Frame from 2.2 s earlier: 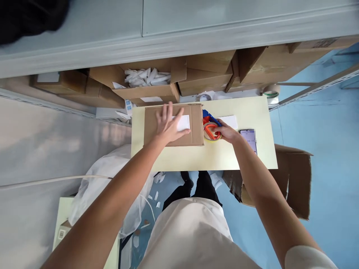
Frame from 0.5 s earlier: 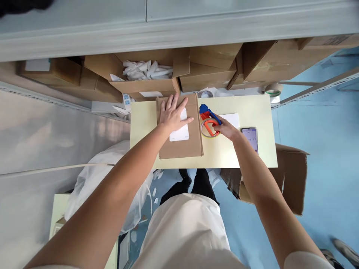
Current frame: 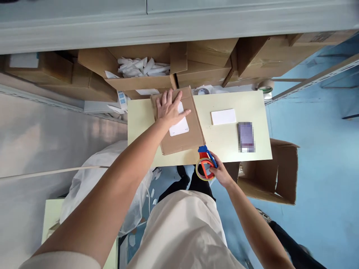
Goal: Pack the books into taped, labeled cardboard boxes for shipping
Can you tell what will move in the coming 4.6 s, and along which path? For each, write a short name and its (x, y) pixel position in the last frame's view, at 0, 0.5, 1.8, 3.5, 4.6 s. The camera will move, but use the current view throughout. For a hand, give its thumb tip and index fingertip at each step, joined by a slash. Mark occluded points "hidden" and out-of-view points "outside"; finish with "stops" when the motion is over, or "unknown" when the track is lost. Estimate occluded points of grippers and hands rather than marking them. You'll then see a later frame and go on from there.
small cardboard shipping box: (178, 121) (173, 122) hidden (184, 127) (184, 126)
orange and blue tape dispenser: (206, 163) (213, 121) hidden hidden hidden
left hand: (188, 112)/(179, 92) (198, 120)/(191, 102) unknown
right hand: (210, 170)/(208, 152) (213, 119)/(210, 114) unknown

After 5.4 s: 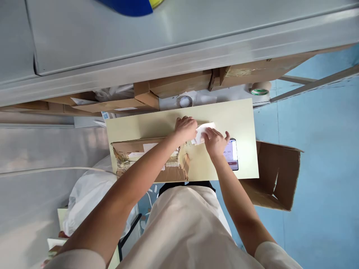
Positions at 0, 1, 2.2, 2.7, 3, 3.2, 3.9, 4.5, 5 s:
white shipping label: (203, 133) (197, 138) (159, 215) outside outside outside outside outside (84, 222)
left hand: (196, 133)/(193, 134) (203, 126)/(201, 132) (118, 226)/(153, 189) outside outside outside outside outside (59, 193)/(70, 191)
right hand: (206, 133)/(206, 130) (204, 135)/(206, 136) (198, 198)/(201, 187) outside outside outside outside outside (128, 239)/(140, 229)

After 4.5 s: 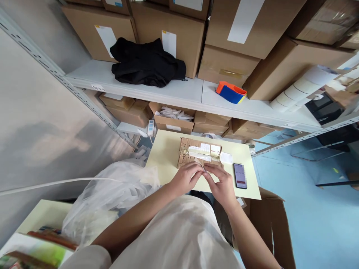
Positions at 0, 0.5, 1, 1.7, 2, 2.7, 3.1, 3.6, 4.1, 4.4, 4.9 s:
white shipping label: (204, 170) (204, 150) (222, 159) (221, 152) (221, 166) (202, 153) stops
label backing paper: hidden (180, 140) (160, 110) hidden hidden hidden hidden hidden hidden hidden hidden
left hand: (203, 173)/(205, 177) (176, 142)/(177, 145) (169, 118)/(166, 109) (211, 156)/(210, 160) (208, 166)/(207, 170) (191, 152)/(187, 146) (190, 153)/(188, 147) (197, 165)/(199, 154) (195, 157)/(192, 146) (193, 163)/(192, 154) (189, 153)/(175, 142)
right hand: (204, 174)/(202, 171) (223, 161)/(222, 165) (227, 168)/(225, 170) (231, 162)/(230, 156) (233, 165)/(231, 168) (212, 154)/(214, 149) (212, 155)/(213, 151) (206, 165)/(207, 154) (207, 159)/(211, 150) (206, 167)/(210, 157) (221, 164)/(227, 160)

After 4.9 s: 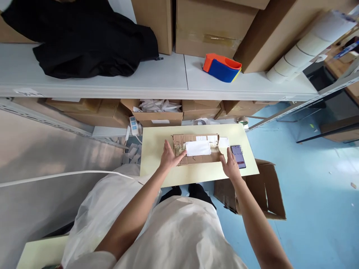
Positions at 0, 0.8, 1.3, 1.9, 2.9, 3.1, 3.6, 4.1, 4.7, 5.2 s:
small cardboard shipping box: (196, 149) (197, 154) (197, 153) (199, 156) (279, 202) (271, 201) (241, 188) stops
white shipping label: (198, 148) (197, 153) (197, 152) (199, 155) (311, 210) (303, 209) hidden hidden hidden hidden
left hand: (185, 152)/(166, 140) (176, 146)/(173, 143) (178, 146)/(175, 144) (180, 148)/(175, 143) (302, 192)/(292, 182) (296, 194)/(286, 181) (238, 179)/(234, 173) (183, 198)/(181, 191) (164, 235)/(161, 229) outside
right hand: (221, 155)/(226, 148) (219, 149)/(215, 146) (216, 149)/(215, 146) (222, 156)/(221, 149) unknown

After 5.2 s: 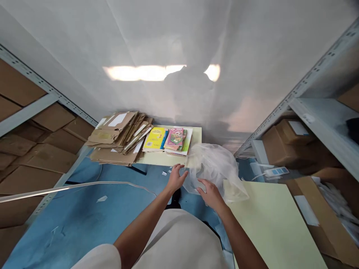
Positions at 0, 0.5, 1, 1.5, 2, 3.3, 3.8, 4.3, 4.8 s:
pink illustrated book: (175, 138) (175, 137) (179, 144) (214, 171) outside outside outside outside outside
left hand: (187, 172)/(185, 167) (171, 146)/(170, 142) (174, 148)/(171, 145) (204, 173)/(204, 166) (277, 266)/(275, 250) outside outside outside outside
right hand: (199, 189)/(196, 180) (178, 147)/(181, 143) (181, 147)/(183, 148) (214, 181)/(216, 181) outside outside outside outside outside

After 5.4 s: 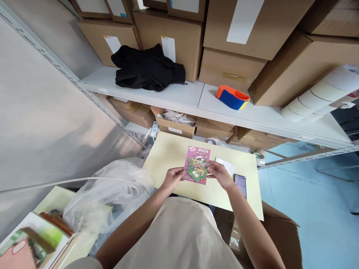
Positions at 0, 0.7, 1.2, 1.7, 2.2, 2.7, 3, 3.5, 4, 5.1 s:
orange and blue tape dispenser: (233, 97) (233, 97) (233, 97) (233, 97) (233, 97) (233, 97) (230, 99) (235, 146) (218, 183) (218, 183)
pink illustrated book: (197, 164) (188, 159) (168, 146) (166, 145) (165, 142) stops
left hand: (187, 171)/(189, 170) (178, 165)/(179, 159) (162, 150)/(161, 145) (159, 149)/(159, 144) (160, 143)/(158, 139) (228, 111)/(225, 109) (238, 100)/(231, 100) (234, 154)/(228, 145) (214, 190)/(215, 182) (168, 195)/(170, 191)
right hand: (208, 167)/(206, 161) (194, 159)/(196, 158) (172, 145)/(174, 146) (170, 147)/(169, 144) (173, 149)/(177, 145) (249, 99)/(252, 97) (241, 96)/(242, 92) (242, 158)/(248, 152) (224, 191)/(225, 185) (196, 185)/(192, 179)

